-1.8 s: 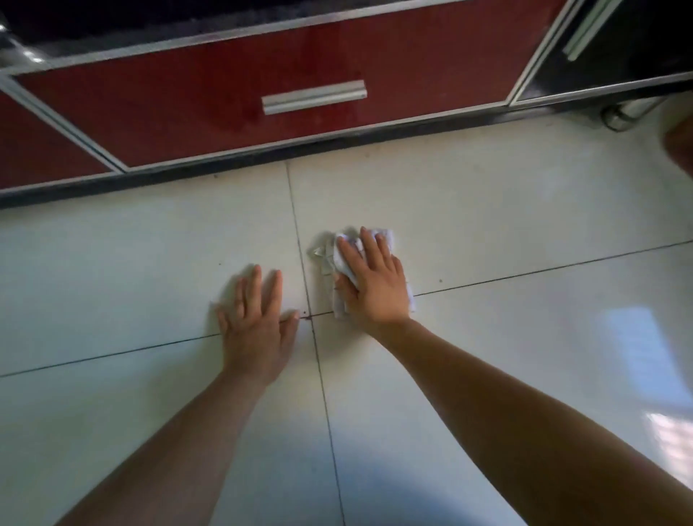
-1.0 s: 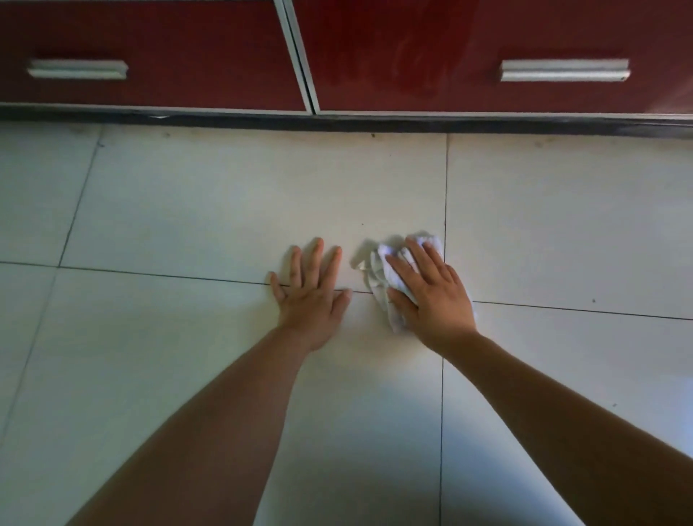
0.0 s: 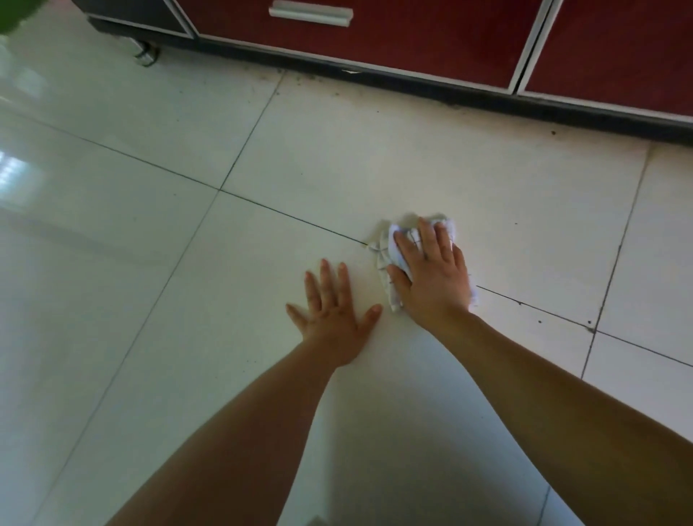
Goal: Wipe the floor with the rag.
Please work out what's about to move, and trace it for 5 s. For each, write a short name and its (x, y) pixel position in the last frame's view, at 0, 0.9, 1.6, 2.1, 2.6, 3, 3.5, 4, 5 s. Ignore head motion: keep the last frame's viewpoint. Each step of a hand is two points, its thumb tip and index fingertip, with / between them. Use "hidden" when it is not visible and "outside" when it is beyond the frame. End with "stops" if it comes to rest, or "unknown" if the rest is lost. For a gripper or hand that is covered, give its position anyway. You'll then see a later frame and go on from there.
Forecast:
white checked rag: (417, 260) (310, 237) (310, 245) (241, 212) (238, 189) (244, 201) (240, 204) (256, 182) (330, 218)
left hand: (375, 304)/(339, 262) (280, 279)/(245, 258) (243, 261)/(217, 241) (211, 244)/(184, 231) (209, 244)/(184, 230) (209, 244)/(183, 231) (210, 244)/(183, 230) (208, 242)/(185, 229) (260, 259)/(249, 233)
right hand: (392, 262)/(399, 228) (300, 253)/(298, 226) (293, 253)/(298, 223) (220, 225)/(218, 207) (217, 194)/(220, 180) (233, 220)/(222, 196) (226, 221)/(228, 203) (246, 192)/(249, 177) (318, 229)/(320, 210)

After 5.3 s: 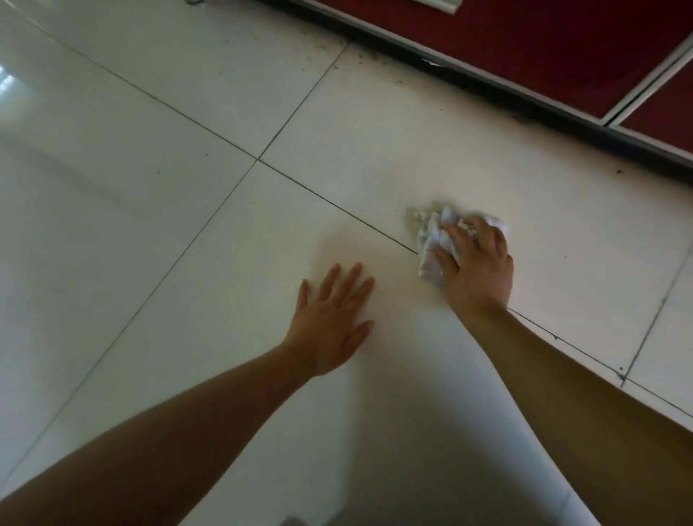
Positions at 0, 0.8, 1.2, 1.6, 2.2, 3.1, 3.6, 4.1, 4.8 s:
white checked rag: (453, 241) (404, 346) (363, 313) (339, 288) (298, 245) (243, 231) (263, 237) (236, 173) (213, 176)
left hand: (370, 322)/(369, 275) (345, 340)/(339, 291) (294, 362)/(282, 309) (268, 305)/(238, 260) (244, 297)/(183, 233) (243, 299)/(184, 233) (214, 266)/(181, 228) (194, 224)/(183, 199) (191, 226)/(184, 201)
right hand: (439, 246)/(445, 227) (396, 373)/(389, 338) (350, 339)/(342, 304) (321, 300)/(321, 271) (283, 250)/(285, 225) (232, 247)/(228, 226) (249, 250)/(253, 226) (220, 178)/(225, 158) (203, 186)/(207, 170)

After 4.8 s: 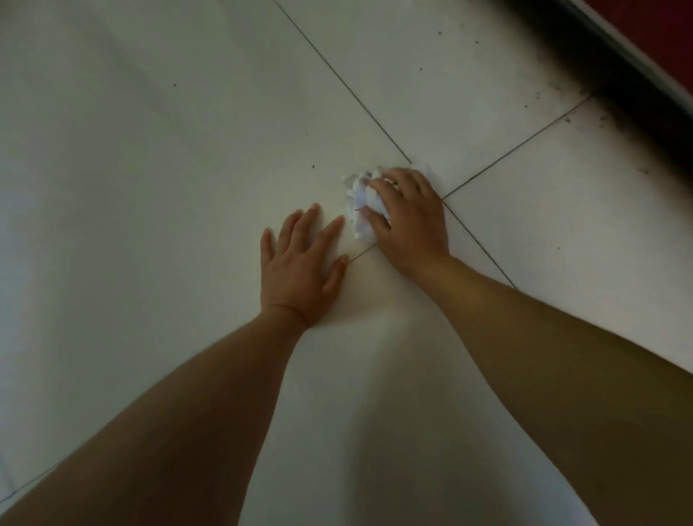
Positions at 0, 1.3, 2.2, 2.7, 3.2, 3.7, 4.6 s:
white checked rag: (381, 198) (497, 452) (528, 525) hidden hidden hidden hidden
left hand: (344, 256)/(336, 216) (379, 499)/(366, 405) (381, 522)/(374, 435) unknown
right hand: (368, 208)/(374, 187) (487, 486)/(498, 435) outside/(525, 491) unknown

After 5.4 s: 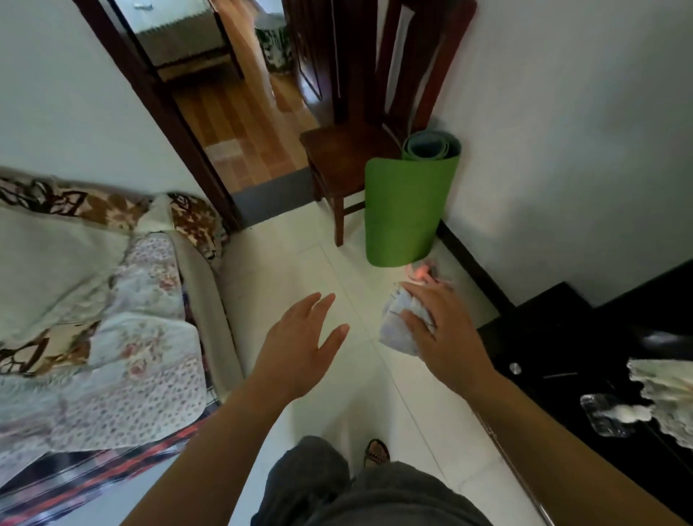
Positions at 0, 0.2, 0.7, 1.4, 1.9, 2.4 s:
white checked rag: (406, 320) (381, 270) (314, 142) (331, 70) (352, 51) (346, 38)
left hand: (346, 324)/(332, 290) (334, 263)/(324, 239) (265, 129)/(261, 122) (295, 46)/(292, 43) (319, 25)/(321, 28) (334, 11)/(342, 13)
right hand: (404, 310)/(402, 287) (376, 258)/(376, 240) (305, 125)/(306, 115) (328, 55)/(327, 47) (350, 35)/(352, 31) (355, 27)/(367, 25)

